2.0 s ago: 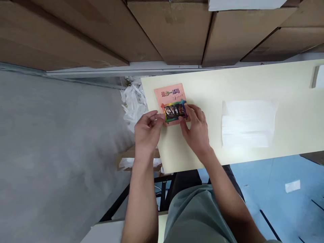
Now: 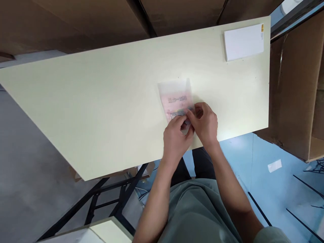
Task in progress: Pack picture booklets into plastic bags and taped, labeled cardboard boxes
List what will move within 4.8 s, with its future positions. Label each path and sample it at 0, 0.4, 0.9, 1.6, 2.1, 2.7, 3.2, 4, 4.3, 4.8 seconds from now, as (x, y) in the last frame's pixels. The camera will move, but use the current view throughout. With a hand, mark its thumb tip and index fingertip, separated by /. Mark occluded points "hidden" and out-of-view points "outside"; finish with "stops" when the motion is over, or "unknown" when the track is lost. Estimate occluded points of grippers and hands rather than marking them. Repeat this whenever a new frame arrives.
pink picture booklet: (178, 108) (179, 113) (103, 128) (18, 110) (34, 103) (27, 107) stops
translucent plastic bag: (176, 101) (177, 110) (94, 124) outside (10, 97) outside stops
left hand: (192, 124)/(193, 121) (174, 113)/(171, 116) (83, 128)/(102, 126) outside/(9, 104) (14, 119)/(10, 102) outside outside outside outside unknown
right hand: (187, 109)/(192, 109) (194, 110)/(193, 110) (122, 121)/(130, 121) (30, 106)/(39, 104) (53, 100)/(48, 97) outside unknown

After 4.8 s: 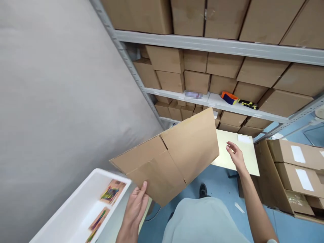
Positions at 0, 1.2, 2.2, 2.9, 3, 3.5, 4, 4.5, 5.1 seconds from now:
brown cardboard box: (170, 155) (221, 134) (226, 126) (224, 123) (224, 122) (226, 124) (225, 122) (224, 121) (227, 123)
left hand: (147, 181)/(148, 178) (203, 121)/(204, 118) (214, 124)/(211, 118) (214, 116)/(210, 114) (216, 117)/(210, 112) (212, 122)/(207, 116) (212, 122)/(206, 116) (211, 123)/(206, 116) (222, 98)/(227, 93)
right hand: (226, 146)/(226, 143) (245, 145)/(240, 145) (242, 127)/(242, 126) (240, 122)/(239, 131) (243, 122)/(241, 128) (243, 124)/(245, 124) (240, 127)/(244, 123) (240, 127)/(243, 123) (228, 94)/(229, 93)

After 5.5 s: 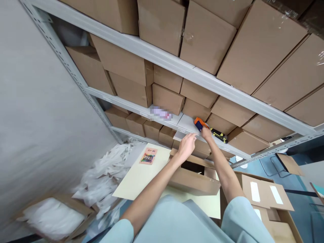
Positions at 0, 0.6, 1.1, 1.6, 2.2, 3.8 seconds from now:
orange and blue tape dispenser: (200, 125) (199, 149) (189, 163) (195, 171) (195, 173) (209, 177)
left hand: (192, 140)/(198, 136) (187, 161)/(189, 158) (181, 156)/(184, 144) (188, 161)/(190, 164) (185, 161)/(188, 165) unknown
right hand: (201, 130)/(203, 128) (190, 160)/(187, 153) (184, 174)/(182, 172) (198, 175)/(194, 177) (197, 177)/(196, 179) (206, 179)/(214, 179)

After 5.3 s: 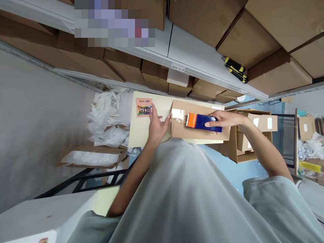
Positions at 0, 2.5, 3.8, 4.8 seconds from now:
orange and blue tape dispenser: (204, 122) (240, 123) (201, 53) (201, 53)
right hand: (206, 130)/(211, 130) (240, 128)/(241, 128) (227, 104)/(234, 91) (230, 136)/(228, 129)

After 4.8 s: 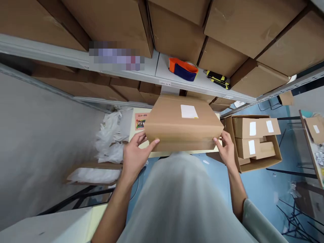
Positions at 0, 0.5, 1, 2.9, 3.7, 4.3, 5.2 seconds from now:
pink picture booklet: (141, 122) (141, 122) (141, 122) (140, 118) (176, 126) (183, 127) (183, 127)
translucent plastic bag: (137, 122) (137, 122) (137, 122) (140, 117) (177, 124) (183, 126) (183, 127)
brown cardboard box: (183, 124) (178, 128) (179, 126) (182, 123) (182, 123) (182, 123) (183, 119)
left hand: (157, 140)/(149, 131) (152, 150)/(154, 147) unknown
right hand: (215, 138)/(215, 131) (201, 144)/(199, 146) (208, 124)/(201, 127) unknown

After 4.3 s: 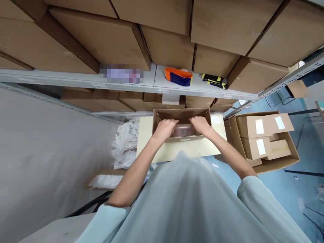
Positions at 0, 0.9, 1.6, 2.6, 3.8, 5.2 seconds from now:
brown cardboard box: (182, 125) (182, 123) (184, 125) (184, 126) (183, 126) (164, 132)
orange and blue tape dispenser: (178, 76) (178, 76) (178, 76) (178, 76) (178, 76) (161, 114)
left hand: (174, 126)/(179, 124) (158, 135)/(157, 126) (171, 138)/(170, 132) (168, 124)/(161, 117) (166, 118)/(159, 106) (127, 116)/(129, 105)
right hand: (195, 123)/(191, 124) (197, 120)/(195, 109) (199, 121)/(198, 111) (206, 122)/(207, 118) (204, 119)/(208, 112) (155, 125)/(157, 119)

